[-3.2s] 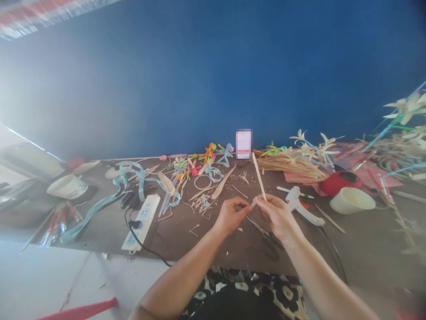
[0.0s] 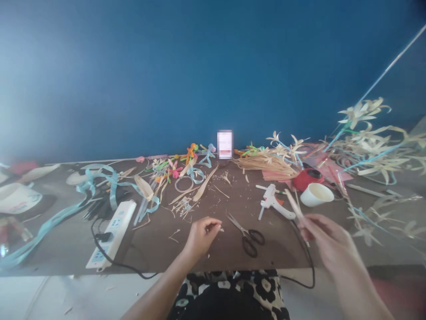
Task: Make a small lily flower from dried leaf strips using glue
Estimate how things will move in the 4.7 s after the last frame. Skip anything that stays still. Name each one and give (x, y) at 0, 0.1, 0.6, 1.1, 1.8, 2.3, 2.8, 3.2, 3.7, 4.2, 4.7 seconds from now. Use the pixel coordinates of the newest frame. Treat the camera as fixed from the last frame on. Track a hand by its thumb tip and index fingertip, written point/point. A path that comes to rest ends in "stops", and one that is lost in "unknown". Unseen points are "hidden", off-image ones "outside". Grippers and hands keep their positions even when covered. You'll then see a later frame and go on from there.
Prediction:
short pointed dried leaf strip: hidden (272, 207) (226, 208) (227, 214) (231, 208) (214, 206) (212, 207) (220, 210) (221, 213) (217, 210) (217, 210)
left hand: (219, 225)/(223, 224) (230, 222)/(233, 219) (231, 211)/(233, 215) (222, 203)/(223, 204) (224, 205)/(229, 205) (220, 210)/(219, 212) (216, 210)/(216, 210) (225, 218)/(224, 215) (208, 205)/(219, 212) (225, 217)/(224, 218) (222, 215)/(225, 217)

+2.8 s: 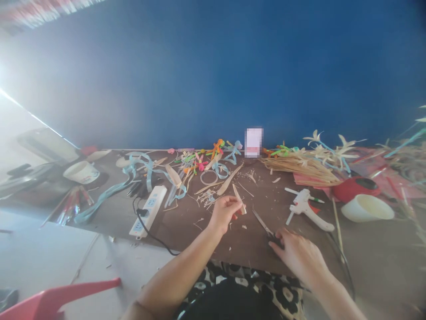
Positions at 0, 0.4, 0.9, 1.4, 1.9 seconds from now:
short pointed dried leaf strip: (239, 199) (248, 203) (249, 206) (245, 203) (244, 203)
left hand: (242, 203)/(242, 203) (253, 212)/(251, 209) (235, 197)/(245, 206) (252, 211)/(250, 212) (250, 208)/(251, 212)
right hand: (274, 240)/(278, 239) (254, 218)/(256, 223) (253, 218)/(254, 221) (256, 219)/(253, 214) (258, 221)/(249, 213)

